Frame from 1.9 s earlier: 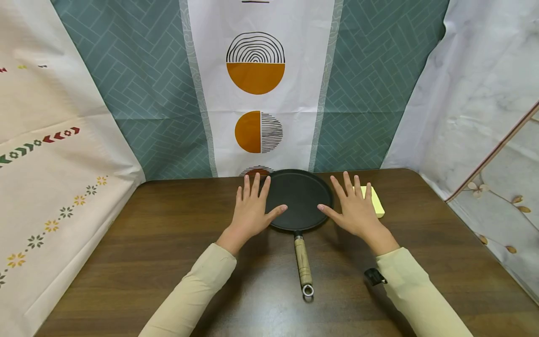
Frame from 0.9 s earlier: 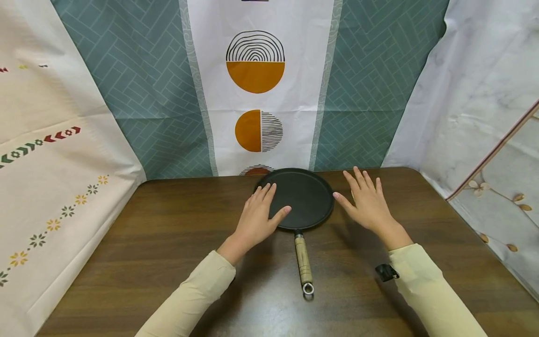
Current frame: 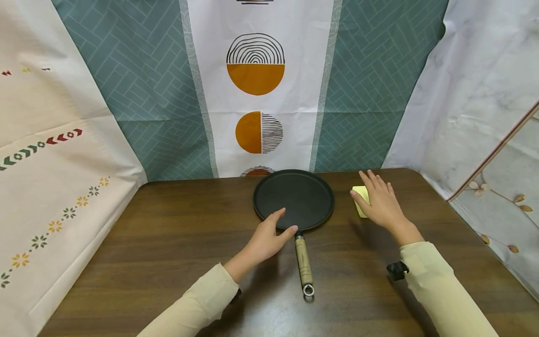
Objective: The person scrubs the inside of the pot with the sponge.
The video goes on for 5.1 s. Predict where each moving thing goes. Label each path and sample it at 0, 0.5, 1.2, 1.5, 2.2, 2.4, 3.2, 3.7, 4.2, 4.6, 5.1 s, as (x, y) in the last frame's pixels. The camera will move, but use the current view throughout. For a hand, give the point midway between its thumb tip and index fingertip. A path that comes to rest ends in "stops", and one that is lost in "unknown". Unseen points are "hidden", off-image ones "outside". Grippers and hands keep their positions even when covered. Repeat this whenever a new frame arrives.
yellow sponge: (362, 199) (362, 199) (362, 199) (362, 199) (361, 201) (361, 200) (363, 200) (360, 197) (348, 192) (336, 187) (319, 185)
left hand: (289, 218) (291, 229) (293, 243) (295, 246) (299, 257) stops
right hand: (354, 182) (361, 182) (360, 190) (358, 193) (356, 198) (357, 198) (359, 198) (355, 194) (346, 188) (335, 184) (318, 182)

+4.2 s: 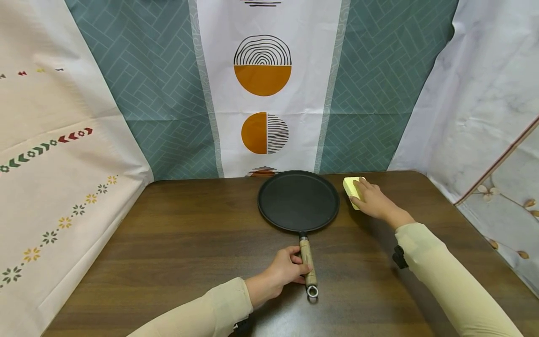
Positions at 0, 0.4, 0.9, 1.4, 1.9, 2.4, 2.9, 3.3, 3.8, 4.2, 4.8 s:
yellow sponge: (355, 192) (345, 188) (328, 185) (313, 190) (312, 196) (313, 200) (313, 202) (311, 206) (309, 207) (303, 209) (295, 211)
right hand: (351, 190) (340, 186) (323, 183) (309, 188) (307, 195) (308, 199) (308, 203) (305, 208) (304, 210) unknown

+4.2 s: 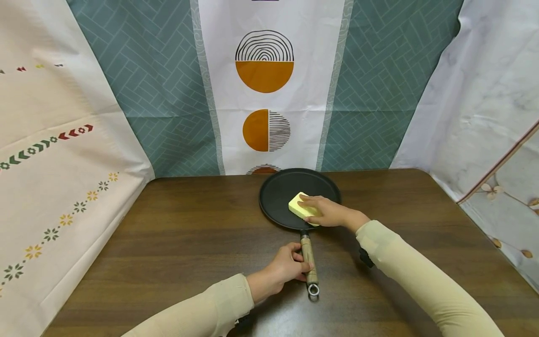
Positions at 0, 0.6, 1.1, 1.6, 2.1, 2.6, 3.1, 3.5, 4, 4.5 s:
yellow sponge: (305, 207) (297, 209) (290, 211) (285, 209) (281, 207) (277, 205) (275, 200) (275, 196) (276, 191) (279, 186)

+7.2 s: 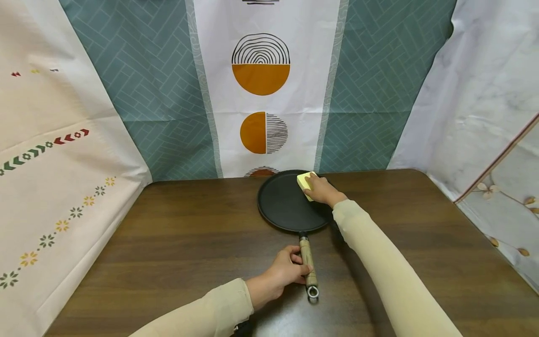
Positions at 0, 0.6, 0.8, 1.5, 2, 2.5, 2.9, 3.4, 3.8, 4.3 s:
yellow sponge: (308, 185) (313, 188) (315, 189) (317, 192) (316, 195) (315, 198) (309, 196) (299, 193) (295, 193) (291, 196)
right hand: (303, 183) (308, 186) (310, 187) (311, 190) (311, 194) (308, 196) (303, 195) (293, 192) (288, 192) (284, 196)

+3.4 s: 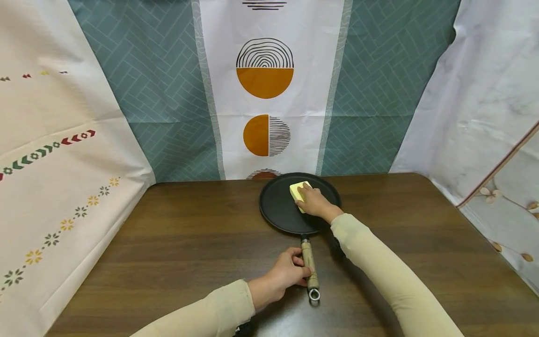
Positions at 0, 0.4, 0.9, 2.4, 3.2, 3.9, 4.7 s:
yellow sponge: (302, 196) (297, 195) (293, 198) (296, 208) (301, 202) (324, 193) (360, 195)
right hand: (295, 194) (290, 194) (286, 198) (291, 211) (296, 203) (319, 191) (355, 192)

